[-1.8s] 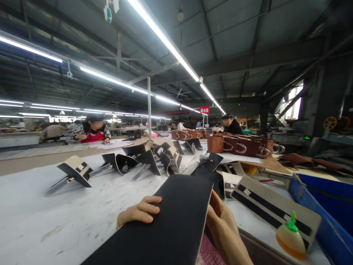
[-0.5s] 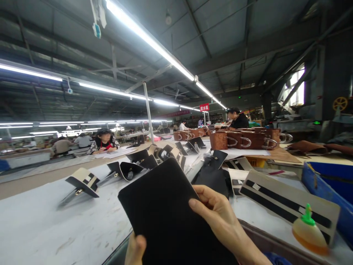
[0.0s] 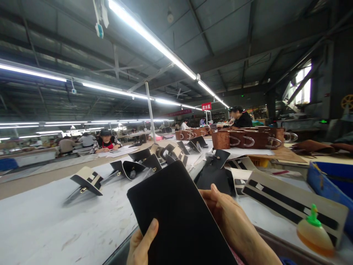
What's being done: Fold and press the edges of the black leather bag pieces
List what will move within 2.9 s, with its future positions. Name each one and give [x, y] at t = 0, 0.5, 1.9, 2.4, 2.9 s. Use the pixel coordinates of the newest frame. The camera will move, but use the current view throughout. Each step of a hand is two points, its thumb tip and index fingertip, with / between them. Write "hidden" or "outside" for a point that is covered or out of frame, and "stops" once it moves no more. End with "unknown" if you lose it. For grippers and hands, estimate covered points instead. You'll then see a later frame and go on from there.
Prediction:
left hand: [152, 218]/[150, 218] [157, 213]/[159, 210] unknown
right hand: [206, 184]/[191, 196] [205, 187]/[191, 194] [187, 199]/[198, 206] [193, 191]/[204, 205] [209, 198]/[196, 188]

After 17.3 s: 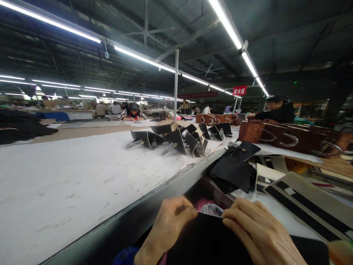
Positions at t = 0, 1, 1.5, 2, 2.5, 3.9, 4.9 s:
black and beige leather bag panel with gold clasp: [207, 243] [217, 221] [241, 243] [246, 240] [241, 235] [247, 234] [248, 245]
left hand: [197, 207]/[194, 219] [190, 205]/[196, 190] [205, 233]/[225, 217] [209, 225]/[216, 229] [208, 225]/[204, 231] [220, 201]/[228, 208] [241, 216]/[246, 227]
right hand: [229, 216]/[222, 222] [262, 230]/[262, 229] [280, 217]/[279, 229] [286, 225]/[284, 224] [280, 215]/[280, 217] [288, 212]/[291, 223] [270, 221]/[274, 240]

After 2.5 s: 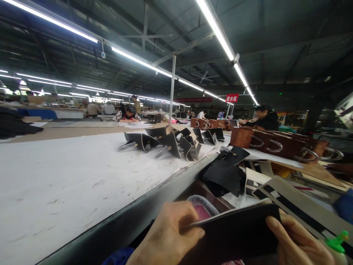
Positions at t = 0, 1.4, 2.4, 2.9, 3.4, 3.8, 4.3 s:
black and beige leather bag panel with gold clasp: [229, 237] [234, 235] [234, 245] [243, 253] [245, 253] [244, 258] [197, 223]
left hand: [198, 228]/[194, 234] [210, 203]/[217, 210] [229, 218]/[233, 228] unknown
right hand: [264, 216]/[264, 218] [270, 213]/[273, 223] [254, 222]/[258, 240] [262, 228]/[267, 247] [261, 228]/[269, 249] [262, 217]/[262, 250] [222, 212]/[222, 222]

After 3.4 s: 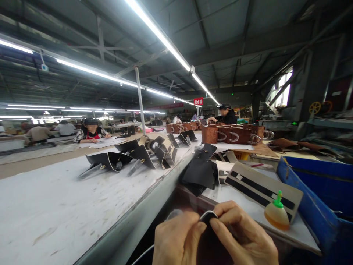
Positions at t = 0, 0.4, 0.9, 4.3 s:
black and beige leather bag panel with gold clasp: [203, 247] [204, 252] [161, 236] [171, 235]
left hand: [198, 221]/[202, 235] [203, 228]/[201, 240] [134, 193]/[175, 194] [169, 223]/[169, 236]
right hand: [212, 217]/[220, 233] [212, 207]/[218, 236] [185, 214]/[190, 223] [170, 212]/[175, 215]

